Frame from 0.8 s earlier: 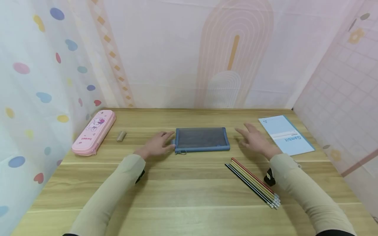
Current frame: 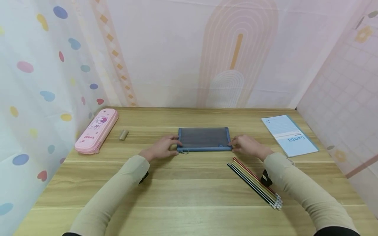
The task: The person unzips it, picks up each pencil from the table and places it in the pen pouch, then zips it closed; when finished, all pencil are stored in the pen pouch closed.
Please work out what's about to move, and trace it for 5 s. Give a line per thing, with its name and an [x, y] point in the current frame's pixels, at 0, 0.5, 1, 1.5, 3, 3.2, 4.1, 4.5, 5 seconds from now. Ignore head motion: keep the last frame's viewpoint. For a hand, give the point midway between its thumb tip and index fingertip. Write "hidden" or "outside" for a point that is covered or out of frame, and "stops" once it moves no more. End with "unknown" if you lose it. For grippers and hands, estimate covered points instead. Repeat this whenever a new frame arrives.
blue mesh zipper pen pouch: [204, 140] [205, 139] [205, 137] [206, 132] [203, 131] [202, 130] [214, 132] stops
left hand: [172, 149] [173, 149] [174, 147] [172, 131] [172, 125] [172, 125] [177, 127] stops
right hand: [221, 148] [221, 145] [223, 135] [223, 130] [210, 122] [193, 126] [180, 125] stops

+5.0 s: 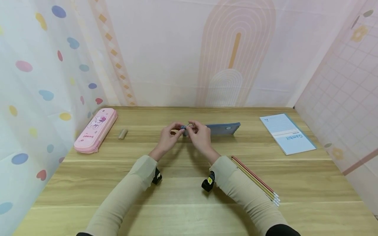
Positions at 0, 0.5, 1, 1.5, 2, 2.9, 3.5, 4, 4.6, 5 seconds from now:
blue mesh zipper pen pouch: [213, 130] [214, 130] [203, 130] [202, 129] [202, 129] [204, 129] [210, 132] [207, 134] stops
left hand: [176, 128] [175, 128] [171, 128] [168, 128] [167, 129] [172, 132] [184, 140] [191, 150] [199, 141] [199, 139]
right hand: [178, 124] [182, 124] [198, 123] [220, 119] [221, 120] [224, 122] [204, 130] [204, 131] [199, 137] [198, 137]

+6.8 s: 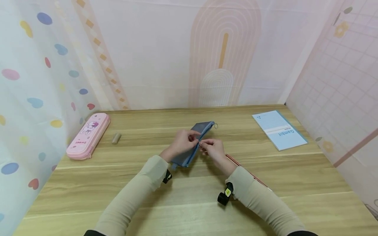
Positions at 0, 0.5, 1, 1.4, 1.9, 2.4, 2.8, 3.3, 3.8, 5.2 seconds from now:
red pencil: [234, 161] [234, 161] [234, 161] [234, 161] [234, 161] [246, 166] [245, 166] [235, 152] [225, 149] [201, 146]
right hand: [191, 142] [198, 146] [198, 149] [213, 151] [241, 176] [242, 176] [239, 170] [228, 158] [216, 153] [193, 146]

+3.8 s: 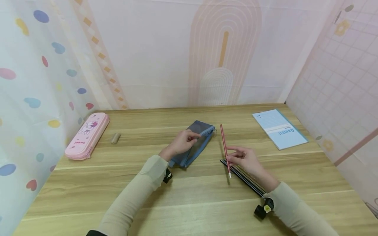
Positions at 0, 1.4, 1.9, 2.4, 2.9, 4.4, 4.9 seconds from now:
red pencil: [226, 150] [201, 146] [201, 145] [201, 143] [202, 139] [200, 133] [202, 135]
yellow pencil: [248, 174] [248, 174] [248, 174] [248, 174] [248, 174] [247, 167] [228, 148]
left hand: [190, 138] [194, 137] [194, 137] [193, 135] [190, 128] [186, 124] [189, 127]
right hand: [217, 153] [193, 145] [196, 148] [223, 160] [235, 171] [235, 158] [217, 141]

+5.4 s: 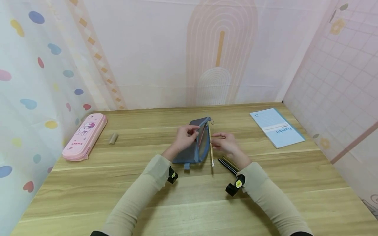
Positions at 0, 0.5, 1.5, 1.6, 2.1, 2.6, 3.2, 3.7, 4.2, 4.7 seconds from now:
yellow pencil: [211, 144] [206, 145] [203, 148] [203, 148] [202, 145] [202, 145] hidden hidden hidden hidden
yellow pencil: [244, 174] [244, 174] [244, 174] [244, 174] [244, 174] [244, 174] [244, 174] [247, 174] [246, 167] [221, 155]
left hand: [190, 130] [193, 134] [197, 137] stops
right hand: [202, 138] [198, 138] [196, 140] [196, 140] [196, 142] [212, 153] [237, 175] [237, 175] [236, 167] [212, 152]

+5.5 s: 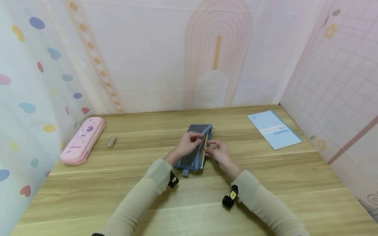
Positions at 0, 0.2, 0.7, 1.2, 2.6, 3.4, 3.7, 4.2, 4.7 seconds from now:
yellow pencil: hidden hidden hidden hidden [252, 179] [249, 178] [249, 178] [247, 177] [227, 154]
right hand: [197, 144] [196, 144] [195, 143] [193, 144] [241, 176] [237, 176] [236, 175] [235, 171] [217, 149]

